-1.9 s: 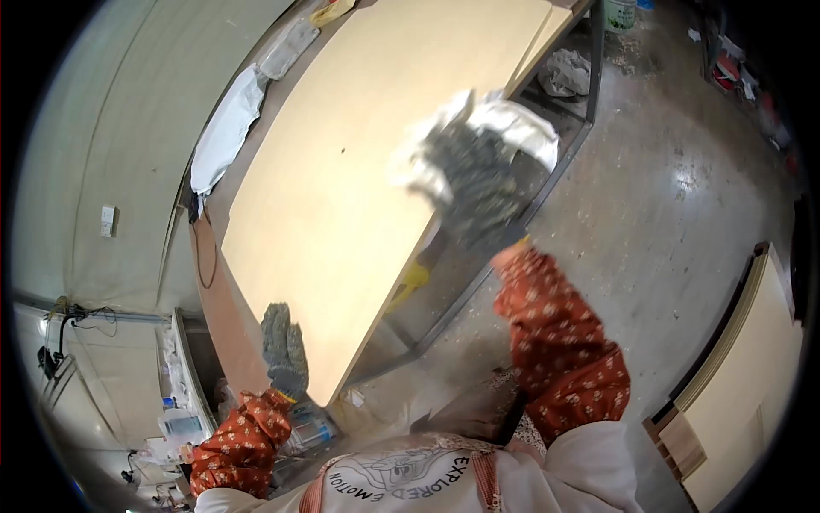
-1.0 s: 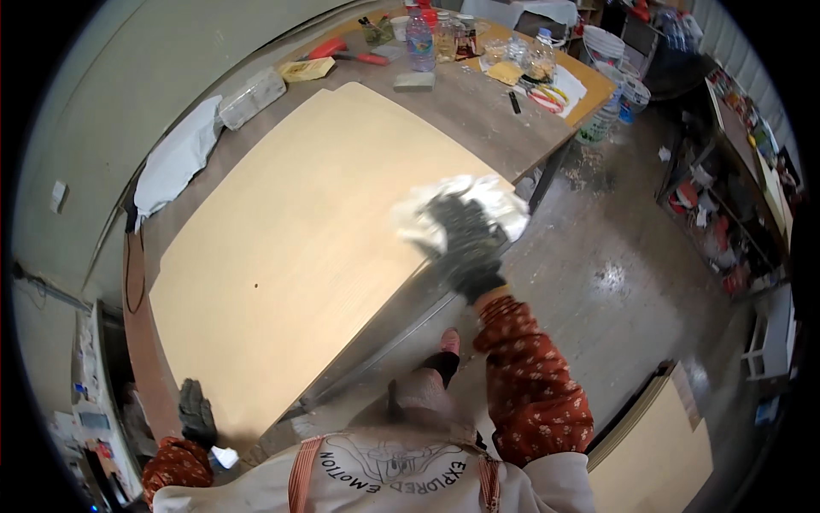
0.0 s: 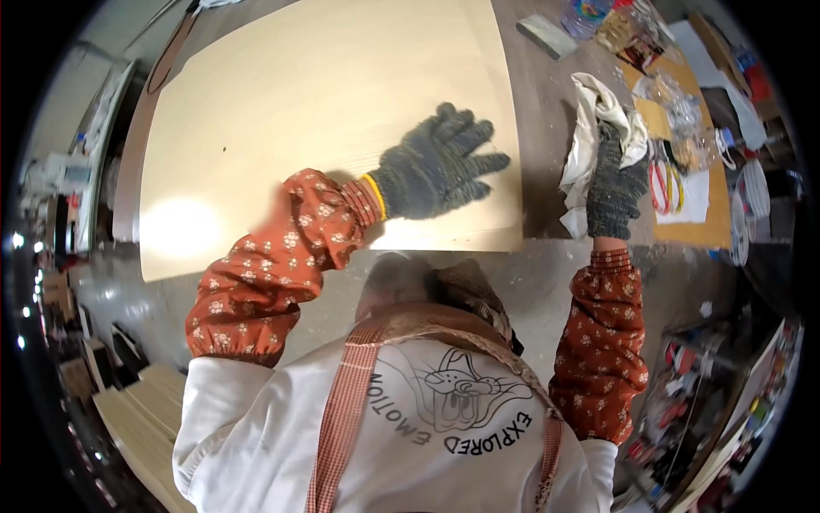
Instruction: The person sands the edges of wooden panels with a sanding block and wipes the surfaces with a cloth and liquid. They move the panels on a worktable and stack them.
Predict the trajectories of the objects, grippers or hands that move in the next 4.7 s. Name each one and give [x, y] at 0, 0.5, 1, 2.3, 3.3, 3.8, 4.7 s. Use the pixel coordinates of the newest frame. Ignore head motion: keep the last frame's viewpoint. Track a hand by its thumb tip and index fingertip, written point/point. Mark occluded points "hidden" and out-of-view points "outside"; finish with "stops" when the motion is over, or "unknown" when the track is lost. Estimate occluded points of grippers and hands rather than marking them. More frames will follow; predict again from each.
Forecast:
crumpled white cloth: [594, 135] [496, 92] [406, 119] [570, 266] stops
light wooden panel with rounded corners: [327, 128] [267, 105] [252, 152] [286, 153] [303, 84] [273, 101] [280, 82]
grey sanding block: [547, 36] [547, 36] [547, 36] [595, 42] [193, 285] [189, 293] [197, 272]
left hand: [482, 186]/[500, 162] [492, 214]/[497, 188] [388, 310]/[377, 294] [333, 324]/[342, 305] [406, 278]/[387, 249] [373, 303]/[384, 260] [400, 306]/[404, 275]
right hand: [605, 134]/[626, 123] [521, 78]/[537, 40] [434, 61]/[440, 22] [603, 58]/[611, 30] [241, 265]/[211, 264] [238, 279]/[208, 276] [236, 250]/[215, 270]

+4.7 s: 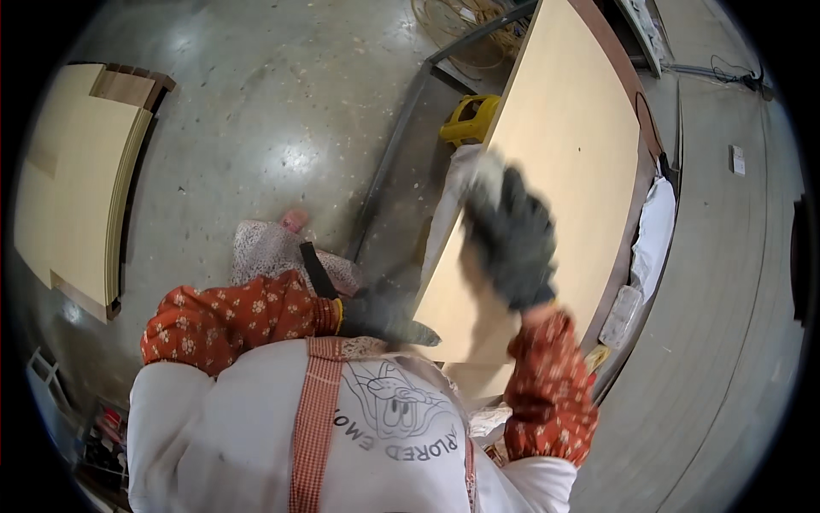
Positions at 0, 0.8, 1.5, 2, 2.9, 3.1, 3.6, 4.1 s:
crumpled white cloth: [488, 425] [488, 425] [488, 425] [488, 425] [507, 395] [523, 390] [481, 176] [494, 164]
light wooden panel with rounded corners: [557, 212] [541, 210] [548, 229] [551, 248] [567, 256] [550, 221] [551, 200] [563, 208]
grey sanding block: [484, 177] [475, 209] [553, 355] [516, 408] [495, 425] stops
left hand: [411, 331]/[424, 321] [378, 288]/[397, 295] [396, 244]/[401, 254] [425, 270]/[423, 269] [431, 276]/[429, 278] [440, 285]/[441, 273] [440, 299]/[444, 288] [458, 306]/[464, 300]
right hand: [486, 223]/[470, 182] [473, 241]/[463, 211] [531, 359]/[550, 354] [493, 408]/[515, 403] [495, 375]/[523, 384] [529, 374]/[540, 374] [461, 206]/[474, 176] [465, 179]/[468, 158]

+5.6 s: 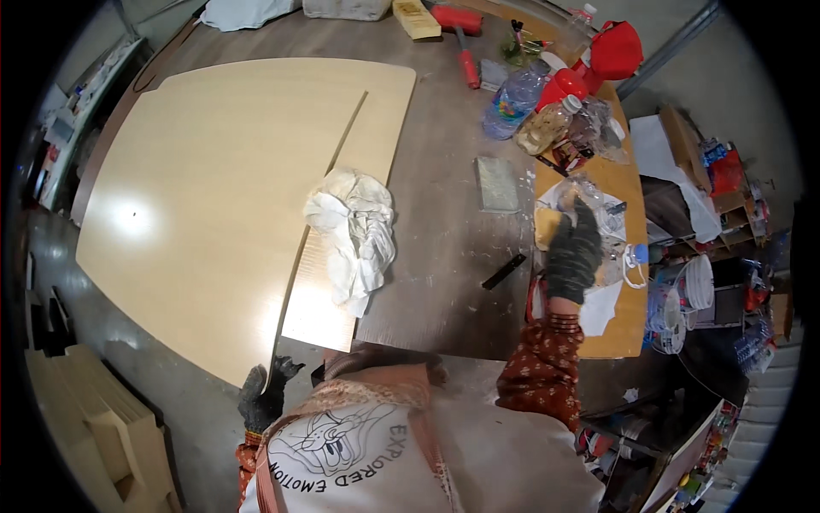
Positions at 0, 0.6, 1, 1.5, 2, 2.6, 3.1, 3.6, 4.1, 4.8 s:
crumpled white cloth: [352, 235] [352, 235] [352, 235] [352, 235] [352, 235] [352, 235] [352, 235] [352, 235] [352, 218] [166, 309]
yellow sanding block: [548, 227] [551, 217] [552, 211] [325, 310] [198, 357] [172, 339] [249, 375] [509, 248] [477, 239] [477, 239]
left hand: [254, 370]/[273, 359] [292, 350]/[295, 340] [234, 347]/[242, 338] [148, 336]/[136, 325] [150, 298]/[132, 265] [147, 294]/[133, 262] [135, 294]/[130, 264] [134, 297]/[130, 264] [127, 307]/[124, 267] [146, 291]/[134, 259]
right hand: [560, 212]/[571, 199] [544, 219]/[562, 211] [538, 213]/[569, 198] [324, 320]/[356, 287] [209, 364]/[180, 341] [182, 350]/[151, 331] [249, 385]/[230, 342] [487, 255]/[530, 210] [366, 179]/[376, 158] [163, 323]/[145, 318]

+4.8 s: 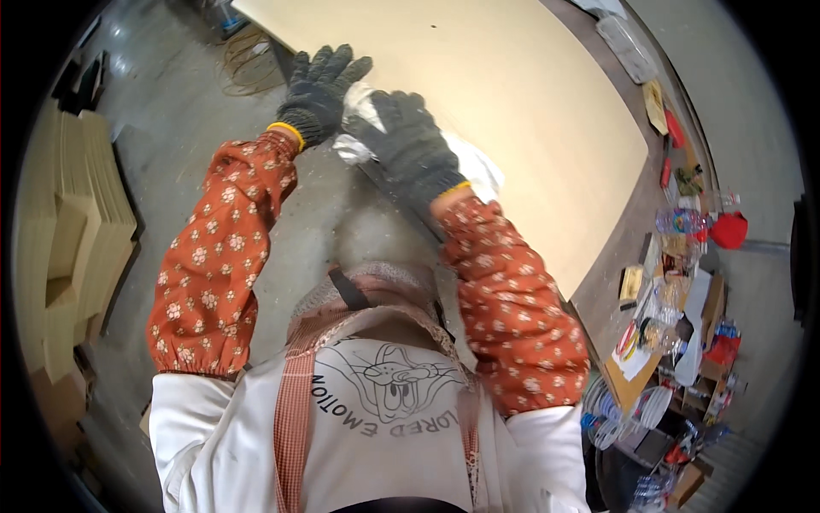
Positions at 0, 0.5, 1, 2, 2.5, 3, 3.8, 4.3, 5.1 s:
crumpled white cloth: [410, 144] [479, 252] [474, 212] [469, 187] [394, 69] [336, 35] [368, 160] [555, 167] [615, 202]
bluish plastic bottle with colorful label: [682, 221] [682, 221] [682, 221] [682, 221] [682, 221] [682, 221] [678, 205] [643, 193] [637, 191]
left hand: [334, 101]/[357, 62] [322, 98]/[362, 64] [317, 108]/[359, 66] [518, 215]/[531, 188] [397, 74]/[409, 51] [352, 59]/[353, 27] [407, 173]/[395, 149] [536, 158]/[552, 151] [602, 197]/[604, 175]
right hand: [381, 151]/[356, 128] [491, 271]/[478, 247] [454, 208]/[451, 177] [568, 202]/[589, 181] [564, 191]/[582, 174] [572, 174]/[588, 159] [658, 176]/[669, 176] [632, 197]/[648, 165] [613, 207]/[641, 167]

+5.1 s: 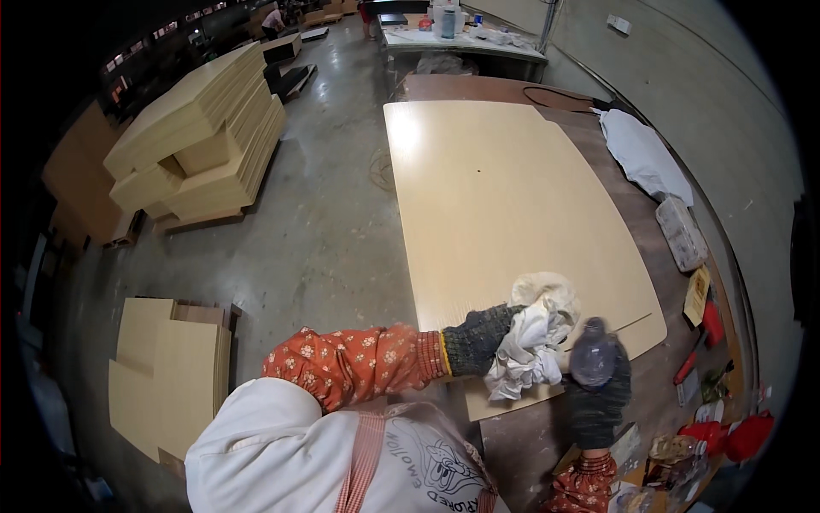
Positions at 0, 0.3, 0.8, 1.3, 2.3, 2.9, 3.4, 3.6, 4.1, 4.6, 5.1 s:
crumpled white cloth: [533, 336] [421, 284] [262, 231] [415, 254] [387, 125] [423, 320] [368, 377] [383, 293] [411, 437] [394, 364] [372, 347]
light wooden panel with rounded corners: [506, 224] [506, 224] [506, 224] [506, 224] [506, 224] [506, 224] [506, 224] [506, 224] [506, 224] [507, 237] [493, 237]
yellow sanding block: [578, 463] [578, 463] [578, 463] [578, 463] [578, 463] [578, 463] [578, 463] [578, 463] [573, 467] [618, 500] outside
bluish plastic bottle with colorful label: [593, 355] [671, 375] [675, 405] stops
left hand: [533, 338]/[550, 324] [407, 297]/[412, 280] [301, 256]/[301, 241] [429, 279]/[438, 261] [392, 129]/[391, 118] [421, 323]/[430, 299] [372, 382]/[390, 379] [398, 321]/[401, 295] [415, 426]/[419, 418] [389, 333]/[405, 331] [381, 348]/[391, 336]
right hand: [570, 374]/[614, 338] [654, 373]/[690, 372] [667, 391]/[693, 393] [598, 364]/[621, 354] [537, 345]/[555, 328] [531, 317]/[549, 297] [514, 388]/[535, 367] [516, 432]/[541, 415] [554, 462]/[606, 463] [583, 483]/[628, 477] [528, 440]/[568, 424]

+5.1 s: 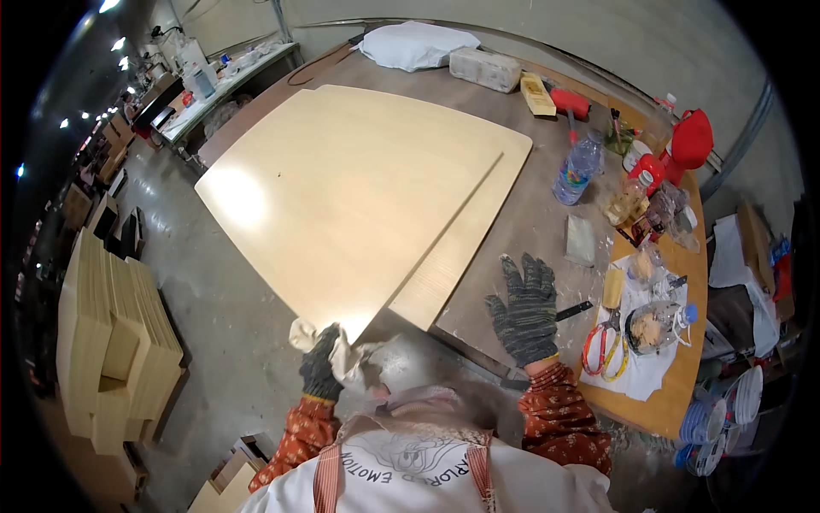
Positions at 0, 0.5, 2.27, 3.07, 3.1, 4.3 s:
crumpled white cloth: [333, 349] [246, 367] [333, 294] [330, 355] [319, 357] [391, 210]
light wooden panel with rounded corners: [340, 199] [321, 205] [313, 195] stops
grey sanding block: [580, 240] [580, 240] [580, 240] [587, 230] [582, 228] [389, 364]
left hand: [338, 343]/[337, 329] [247, 362]/[250, 353] [347, 306]/[340, 283] [343, 354]/[331, 345] [331, 355]/[318, 345] [407, 243]/[414, 238]
right hand: [493, 297]/[505, 257] [445, 187]/[456, 167] [461, 307]/[457, 288] [571, 238]/[594, 216] [567, 238]/[590, 215] [368, 370]/[410, 364]

